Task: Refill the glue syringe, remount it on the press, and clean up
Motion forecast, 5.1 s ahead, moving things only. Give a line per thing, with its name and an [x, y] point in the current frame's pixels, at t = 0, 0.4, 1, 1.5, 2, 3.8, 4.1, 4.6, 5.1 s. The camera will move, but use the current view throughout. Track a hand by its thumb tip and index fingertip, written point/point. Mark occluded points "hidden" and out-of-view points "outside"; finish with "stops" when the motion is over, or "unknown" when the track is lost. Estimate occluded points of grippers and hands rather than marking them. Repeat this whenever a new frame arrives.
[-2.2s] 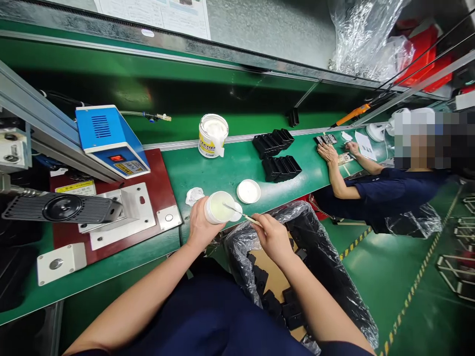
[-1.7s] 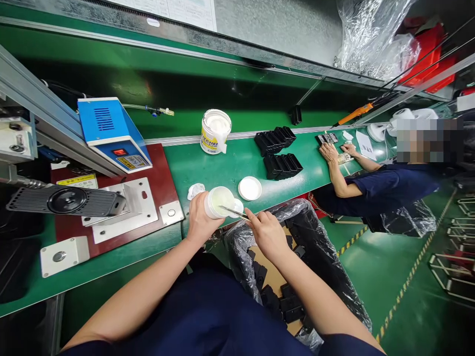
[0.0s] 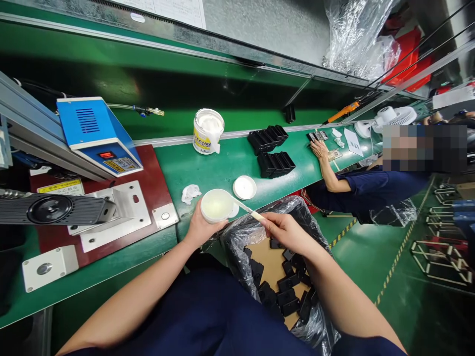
white jar of pale yellow glue: [216, 206] [215, 205] [215, 212] [218, 216] [217, 217] hidden [204, 215] stops
cream utility knife: [254, 214] [244, 221] [248, 215] [264, 219] [244, 217] [193, 201] [171, 208] [164, 204] [190, 192]
small crumpled white tissue: [191, 193] [191, 193] [191, 193] [191, 193] [191, 193] [191, 193] [191, 193] [188, 180] [196, 186]
left hand: [225, 220]/[208, 197] [224, 219]/[209, 200] [224, 226]/[207, 200] [223, 229]/[210, 202] [223, 231]/[209, 204] [199, 221]/[204, 220] [177, 227]/[185, 226] [169, 223]/[178, 220] [190, 220]/[196, 218]
right hand: [261, 220]/[259, 229] [254, 227]/[246, 225] [257, 218]/[252, 218] [271, 220]/[270, 227] [253, 222]/[248, 212] [215, 206]/[201, 193] [192, 189]/[192, 178] [190, 180]/[187, 183] [204, 178]/[187, 175]

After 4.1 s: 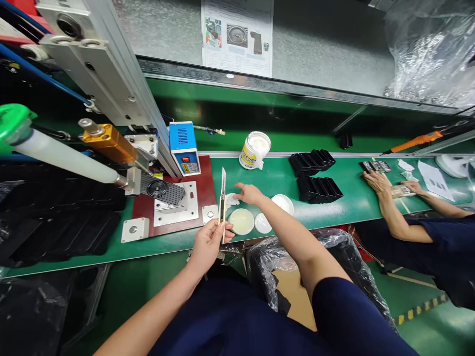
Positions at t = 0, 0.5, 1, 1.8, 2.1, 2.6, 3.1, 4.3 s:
cream utility knife: [223, 207] [219, 202] [241, 196] [231, 212] [230, 211] [244, 208] [245, 212] [264, 220]
small crumpled white tissue: [232, 200] [234, 188] [252, 191] [252, 183] [276, 178] [260, 192] [256, 197] [275, 208]
left hand: [226, 223]/[230, 225] [222, 218]/[225, 218] [239, 219]/[241, 220] [224, 231]/[224, 242] [223, 233]/[226, 234] [244, 225]/[245, 226] [242, 225]/[241, 234] [259, 237]/[253, 247]
right hand: [234, 198]/[235, 188] [235, 188]/[232, 191] [262, 185]/[245, 182] [251, 177]/[258, 168] [275, 172]/[275, 170] [260, 195]/[260, 186] [258, 199]/[269, 196] [280, 209]/[285, 207]

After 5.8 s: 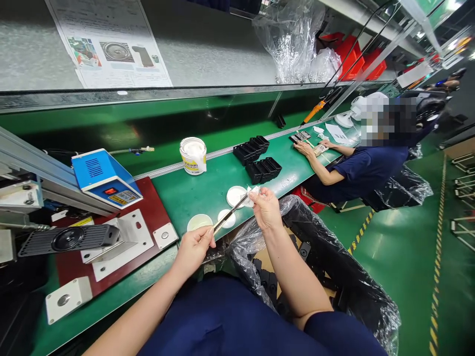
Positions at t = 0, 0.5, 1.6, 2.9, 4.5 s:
cream utility knife: [226, 218] [220, 218] [225, 213] [220, 212] [217, 206]
small crumpled white tissue: [252, 195] [242, 200] [248, 196] [246, 205] [230, 190]
left hand: [215, 228]/[213, 247] [222, 228]/[225, 228] [222, 220]/[225, 233] [216, 218]/[212, 238] [208, 221]/[209, 229]
right hand: [249, 194]/[263, 192] [237, 199]/[253, 197] [245, 198]/[255, 195] [253, 194]/[254, 198] [229, 189]/[233, 190]

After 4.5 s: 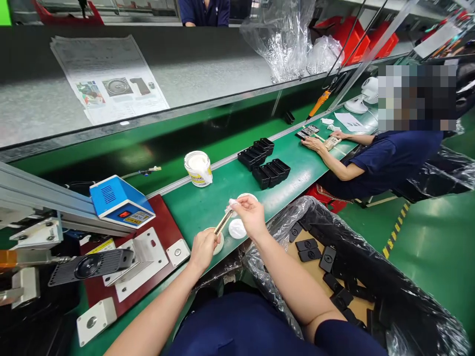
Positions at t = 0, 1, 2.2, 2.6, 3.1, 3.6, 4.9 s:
cream utility knife: [223, 221] [128, 81] [212, 179] [224, 197] [205, 191] [186, 187] [120, 105]
small crumpled white tissue: [233, 204] [282, 214] [220, 195] [224, 170] [231, 189] [207, 226] [279, 212]
left hand: [215, 237]/[217, 246] [143, 88]/[141, 82] [211, 169]/[223, 161] [223, 187]/[229, 185] [218, 180]/[220, 195] [184, 172]/[204, 169] unknown
right hand: [232, 202]/[237, 202] [286, 205]/[287, 206] [224, 192]/[217, 192] [228, 174]/[221, 173] [230, 196]/[230, 193] [212, 225]/[206, 227] [281, 212]/[285, 212]

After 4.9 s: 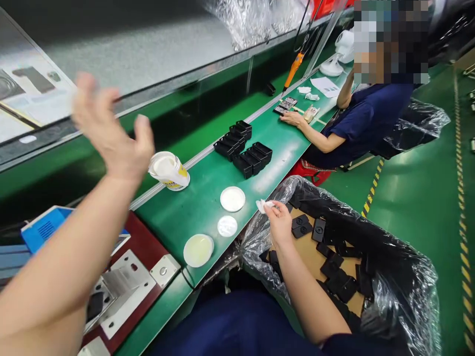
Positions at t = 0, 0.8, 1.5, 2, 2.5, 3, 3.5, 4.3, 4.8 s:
small crumpled white tissue: [263, 206] [257, 218] [250, 211] [234, 201] [221, 193] [210, 186] [213, 194] [254, 193] [255, 198]
long white tissue sheet: hidden hidden [169, 166] [146, 164] [102, 203] [173, 218] stops
right hand: [266, 207]/[271, 204] [256, 221]/[261, 215] [250, 212]/[255, 207] unknown

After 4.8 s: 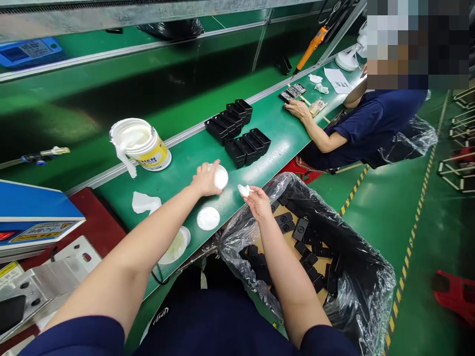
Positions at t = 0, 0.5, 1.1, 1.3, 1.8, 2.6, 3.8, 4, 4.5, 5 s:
small crumpled white tissue: [244, 190] [212, 197] [193, 185] [207, 192] [187, 196] [219, 171] [215, 235] [210, 233] [194, 243] [212, 260]
large white jar lid: [220, 177] [191, 197] [122, 244] [108, 253] [112, 249] [120, 250] outside outside [135, 345] [138, 227]
right hand: [246, 190]/[248, 188] [208, 199]/[205, 200] [196, 187]/[196, 189] [205, 192]/[204, 193] [194, 198]/[186, 196] [218, 180]/[213, 178] [211, 235]/[212, 232] [206, 232]/[208, 226] [199, 243]/[194, 243] [211, 262]/[209, 257]

